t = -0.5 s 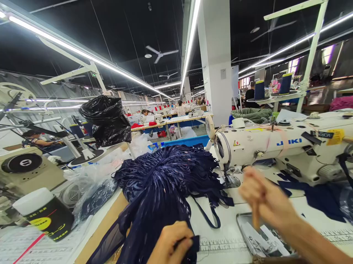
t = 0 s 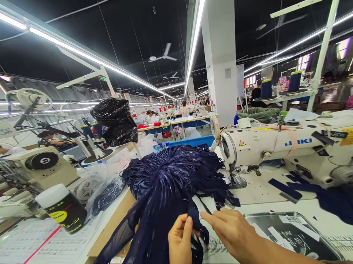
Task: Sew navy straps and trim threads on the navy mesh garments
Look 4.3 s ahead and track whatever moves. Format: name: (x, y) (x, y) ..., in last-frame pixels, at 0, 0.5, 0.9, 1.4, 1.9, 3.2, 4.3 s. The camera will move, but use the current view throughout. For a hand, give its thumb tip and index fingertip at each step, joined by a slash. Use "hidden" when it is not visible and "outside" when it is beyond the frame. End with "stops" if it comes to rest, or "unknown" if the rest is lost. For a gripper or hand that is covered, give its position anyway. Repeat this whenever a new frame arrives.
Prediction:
wooden-handled awl: (254, 219) (249, 226) (248, 224) (249, 225) (249, 222) (249, 223) (242, 218)
left hand: (193, 217)/(195, 221) (194, 219)/(197, 225) (195, 219)/(197, 225) (194, 219)/(197, 226) (196, 218)/(198, 227) (194, 219)/(195, 232) (198, 219)/(198, 231)
right hand: (216, 222)/(200, 217) (214, 222)/(199, 216) (214, 223)/(199, 216) (217, 227)/(199, 216) (213, 227)/(200, 220) (215, 224)/(200, 220) (211, 226)/(210, 234)

